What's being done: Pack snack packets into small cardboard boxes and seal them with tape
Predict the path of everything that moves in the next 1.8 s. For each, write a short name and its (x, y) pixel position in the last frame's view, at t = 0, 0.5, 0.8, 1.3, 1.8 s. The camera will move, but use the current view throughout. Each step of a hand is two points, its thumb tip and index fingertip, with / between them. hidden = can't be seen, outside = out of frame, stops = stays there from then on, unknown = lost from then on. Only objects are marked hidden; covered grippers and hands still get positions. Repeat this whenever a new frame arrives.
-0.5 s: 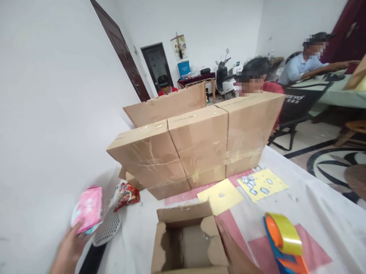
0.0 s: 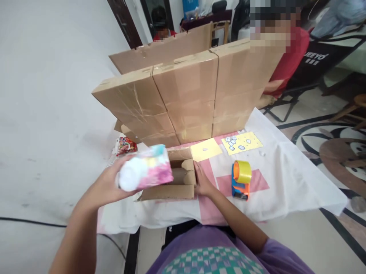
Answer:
pink and white packet: (146, 169) (174, 176) (170, 177) stops
left hand: (138, 186)/(132, 156) (171, 180)/(175, 166) (158, 177)/(153, 181) (136, 185)/(145, 171) (150, 189)/(144, 171)
right hand: (188, 188)/(194, 161) (187, 191)/(194, 162) (186, 183)/(183, 174) (199, 175)/(195, 166) (192, 173)/(187, 161)

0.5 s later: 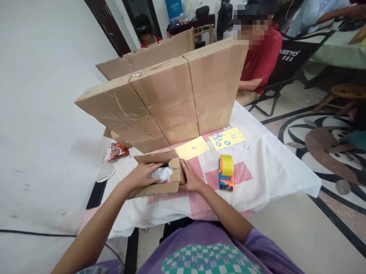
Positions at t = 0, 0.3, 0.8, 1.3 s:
left hand: (159, 179)/(163, 165) (146, 177)/(141, 181) (122, 185)/(133, 172) (139, 189)/(134, 173)
right hand: (176, 188)/(181, 159) (171, 180)/(169, 172) (182, 170)/(179, 162) (176, 169)/(172, 159)

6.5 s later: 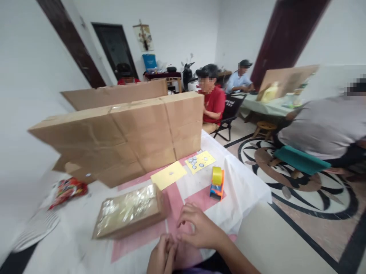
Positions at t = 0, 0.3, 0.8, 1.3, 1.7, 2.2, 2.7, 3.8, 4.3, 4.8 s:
strip of clear tape: (176, 237) (153, 244) (101, 226) (106, 218) (104, 214) (108, 215) hidden hidden hidden hidden
right hand: (179, 236)/(179, 227) (158, 235)/(160, 239) (104, 211)/(110, 216) (107, 209)/(111, 212) (98, 205)/(102, 208) (108, 207)/(113, 207) (147, 177)/(149, 175) (148, 189)/(146, 188) (148, 189)/(147, 190) (203, 148)/(200, 148)

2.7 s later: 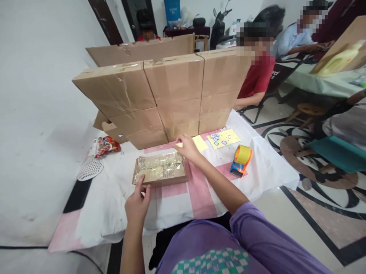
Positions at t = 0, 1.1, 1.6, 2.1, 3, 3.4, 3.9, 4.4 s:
small blue-edged white sticker: hidden hidden hidden (232, 123) (193, 162) (186, 166) stops
left hand: (149, 186)/(143, 176) (147, 166)/(140, 160) (146, 166)/(139, 162) (144, 166)/(137, 163) (145, 166)/(140, 166) stops
right hand: (175, 145)/(176, 144) (175, 155)/(173, 155) (175, 156)/(174, 156) (233, 125)/(229, 125) (196, 160)/(194, 160) (188, 166)/(185, 162) (187, 165)/(186, 165) (186, 167)/(184, 167)

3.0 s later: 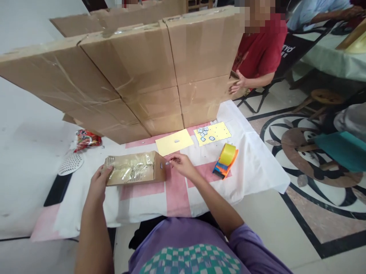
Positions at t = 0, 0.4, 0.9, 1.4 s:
right hand: (171, 160)/(169, 160) (164, 165)/(161, 161) (163, 165)/(162, 164) (162, 166)/(160, 166)

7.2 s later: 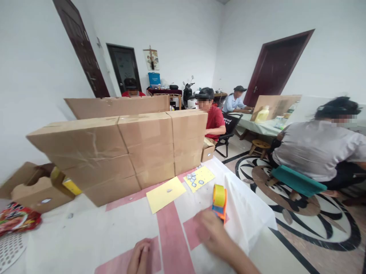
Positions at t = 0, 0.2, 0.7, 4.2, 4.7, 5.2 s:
small cardboard box with taped flaps: (37, 190) (37, 190) (41, 186) hidden (118, 241) (120, 239)
red snack packet: (18, 218) (18, 218) (18, 218) (112, 223) (124, 230) (121, 231)
left hand: (147, 245)/(151, 245) (122, 256)/(131, 267) (40, 194)/(20, 189) (76, 223)/(80, 217) (95, 235)/(102, 225) outside/(79, 255)
right hand: (199, 228)/(193, 219) outside outside unknown

